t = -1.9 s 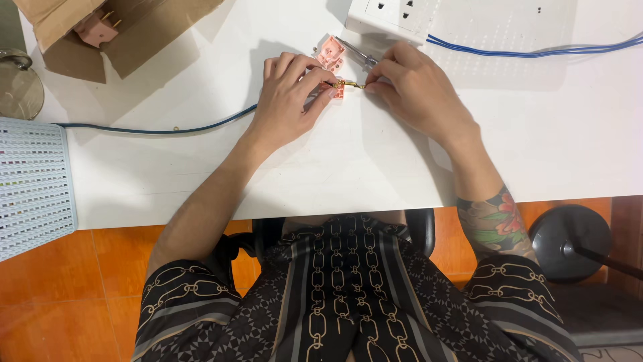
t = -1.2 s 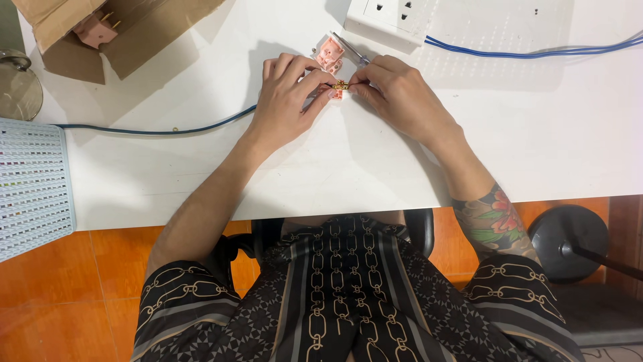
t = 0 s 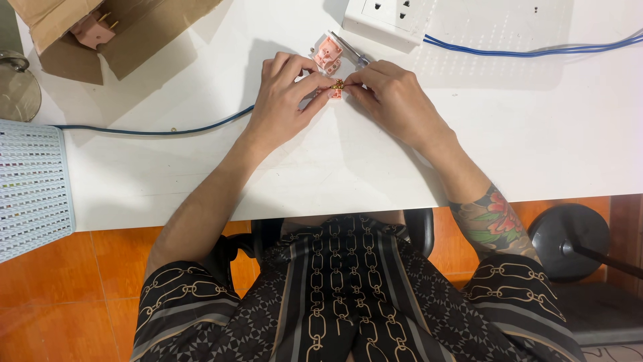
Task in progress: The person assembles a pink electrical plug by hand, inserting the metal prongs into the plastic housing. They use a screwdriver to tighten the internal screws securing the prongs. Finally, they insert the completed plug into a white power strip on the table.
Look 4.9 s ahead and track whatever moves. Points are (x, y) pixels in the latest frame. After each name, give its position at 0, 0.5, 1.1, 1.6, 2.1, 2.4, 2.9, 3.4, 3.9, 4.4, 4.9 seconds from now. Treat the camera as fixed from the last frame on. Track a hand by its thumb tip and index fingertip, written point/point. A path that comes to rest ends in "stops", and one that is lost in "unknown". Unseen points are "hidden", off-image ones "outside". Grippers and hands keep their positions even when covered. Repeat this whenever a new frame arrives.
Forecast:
right hand: (350, 89)/(348, 85) (351, 84)/(343, 83) (351, 84)/(342, 84) (343, 86)/(339, 81) (341, 88)/(337, 79) (349, 87)/(343, 81) (347, 90)/(339, 84) (346, 87)/(340, 81) (342, 90)/(338, 83) (340, 89)/(335, 82) (338, 89)/(332, 84)

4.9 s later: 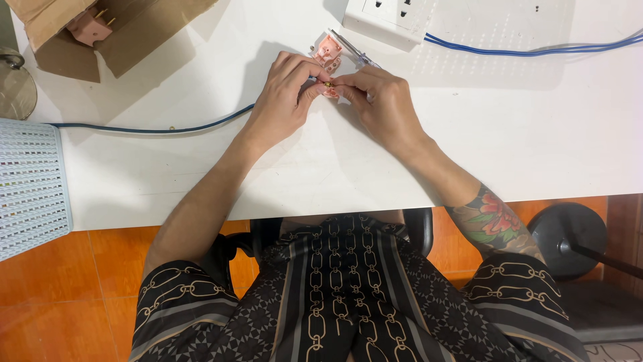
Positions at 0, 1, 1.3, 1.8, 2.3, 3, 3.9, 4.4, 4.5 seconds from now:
brass plug prong: (331, 85) hidden hidden (335, 86) (339, 87) (338, 87) (339, 85) (345, 85) (345, 84)
left hand: (324, 82)/(326, 81) (328, 93)/(326, 78) (319, 80)/(329, 78) (318, 82)/(328, 83) (316, 83)/(333, 80) (320, 88)/(338, 72) (317, 87)/(336, 67) (315, 85)/(333, 76) (316, 84)/(332, 79)
right hand: (339, 87)/(333, 83) (336, 87)/(338, 82) (335, 85)/(336, 79) (351, 93)/(335, 80) (350, 91)/(343, 83) (349, 88)/(341, 85) (351, 84)/(339, 81) (375, 90)/(389, 68) (380, 84)/(396, 74)

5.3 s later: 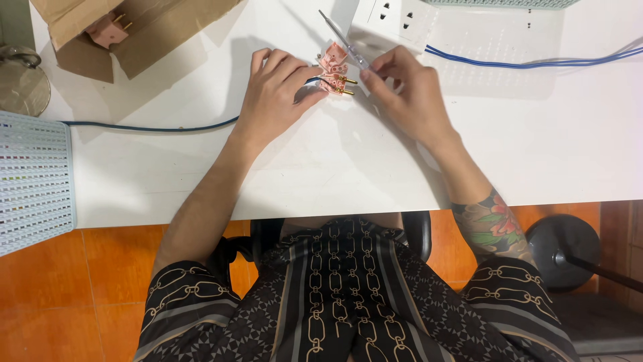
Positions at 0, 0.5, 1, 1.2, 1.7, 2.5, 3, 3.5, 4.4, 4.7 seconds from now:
pink plug base with prongs: (336, 84) (338, 87) (338, 87) (337, 87) (337, 89) (339, 88) (338, 92) (340, 94) (341, 111) (342, 111)
brass plug prong: (347, 93) (348, 96) (348, 97) (346, 98) (347, 98) (347, 98) (345, 105) (346, 107) (356, 116) (356, 116)
clear-handled screwdriver: (355, 54) (355, 51) (384, 61) (375, 71) (368, 75) (340, 91) (341, 106) (348, 104) (358, 116) (354, 117)
left hand: (328, 87)/(318, 74) (325, 84)/(316, 81) (323, 83)/(321, 74) (320, 83)/(325, 70) (319, 83)/(323, 73) (319, 85)/(324, 75) (324, 94)/(326, 82) (324, 95)/(326, 86) (334, 111)/(324, 102) (335, 111)/(325, 103)
right hand: (365, 74)/(376, 74) (366, 73)/(376, 73) (391, 58)/(387, 42) (385, 71)/(375, 51) (373, 77)/(366, 58) (355, 77)/(335, 58) (348, 88)/(342, 68) (349, 91)/(345, 72) (356, 100)/(351, 89) (354, 104)/(346, 93)

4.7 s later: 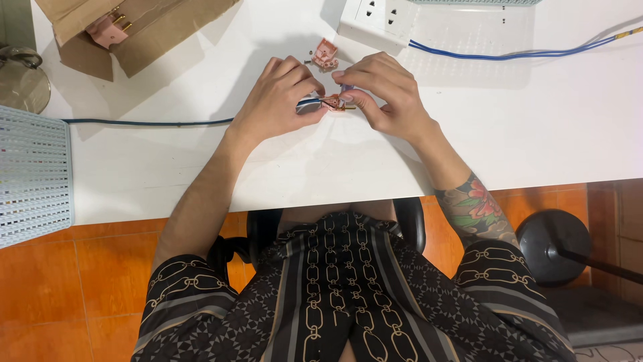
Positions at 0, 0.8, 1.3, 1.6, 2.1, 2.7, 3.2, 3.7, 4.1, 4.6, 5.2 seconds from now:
clear-handled screwdriver: (346, 94) (360, 97) (356, 96) (369, 92) (368, 102) (385, 70) (364, 84) (364, 85) (364, 87) (357, 93) (353, 91)
left hand: (328, 103)/(319, 95) (328, 104)/(321, 95) (326, 98)/(325, 97) (327, 99)/(322, 99) (329, 102)/(325, 103) (331, 107)/(328, 96) (331, 106)/(327, 96) (331, 106)/(329, 96) (331, 106)/(328, 96) (331, 106)/(330, 92) (330, 104)/(339, 93)
right hand: (346, 90)/(338, 80) (345, 112)/(350, 93) (339, 111)/(346, 93) (351, 109)/(358, 96) (350, 107)/(356, 102) (386, 72)/(367, 62) (370, 86)/(357, 68) (362, 87)/(360, 75) (361, 88)/(361, 77) (353, 105)/(354, 80) (365, 91)/(352, 79)

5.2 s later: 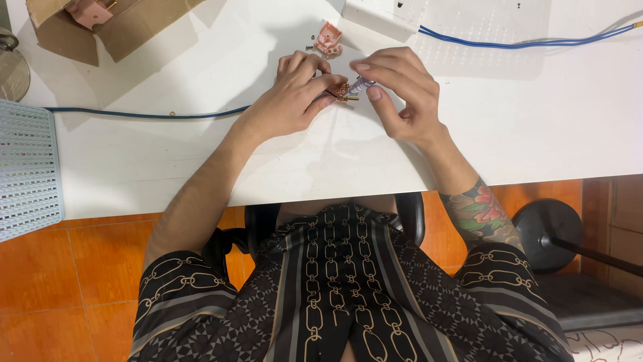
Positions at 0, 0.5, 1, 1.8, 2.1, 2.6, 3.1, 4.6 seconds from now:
clear-handled screwdriver: (359, 85) (351, 87) (349, 90) (350, 92) (345, 94) (353, 90) (354, 87) (377, 31)
left hand: (332, 96)/(342, 84) (333, 98)/(341, 86) (335, 101)/(340, 86) (334, 101)/(338, 87) (336, 102)/(337, 90) (332, 99)/(340, 86) (330, 97)/(341, 83) (316, 69)/(314, 43)
right hand: (372, 86)/(358, 72) (352, 89)/(352, 77) (355, 91)/(345, 76) (348, 95)/(347, 83) (345, 96)/(341, 82) (353, 95)/(355, 77) (341, 93)/(359, 76) (336, 57)/(360, 54)

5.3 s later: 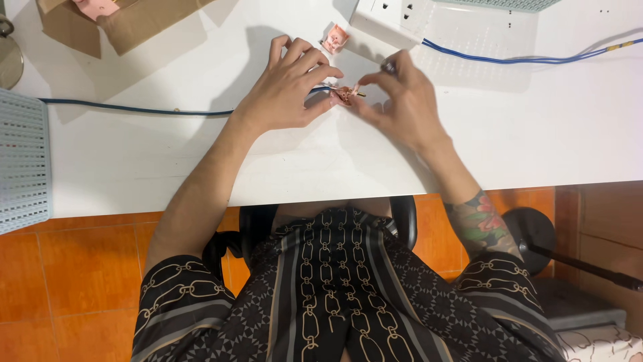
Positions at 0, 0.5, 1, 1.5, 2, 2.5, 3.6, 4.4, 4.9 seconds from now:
clear-handled screwdriver: (388, 68) (378, 77) (377, 58) (376, 62) (378, 64) (377, 63) (413, 44) (387, 64) (382, 68)
left hand: (340, 100)/(338, 76) (344, 102)/(345, 81) (343, 95)/(347, 67) (342, 93)/(349, 66) (342, 95)/(348, 68) (343, 94)/(349, 66) (353, 91)/(348, 79) stops
right hand: (347, 101)/(363, 80) (345, 105)/(356, 87) (353, 91)/(356, 74) (353, 91)/(354, 74) (355, 93)/(355, 77) (352, 94)/(356, 76) (427, 41)/(415, 26) (406, 59)/(382, 45) (398, 71)/(379, 56)

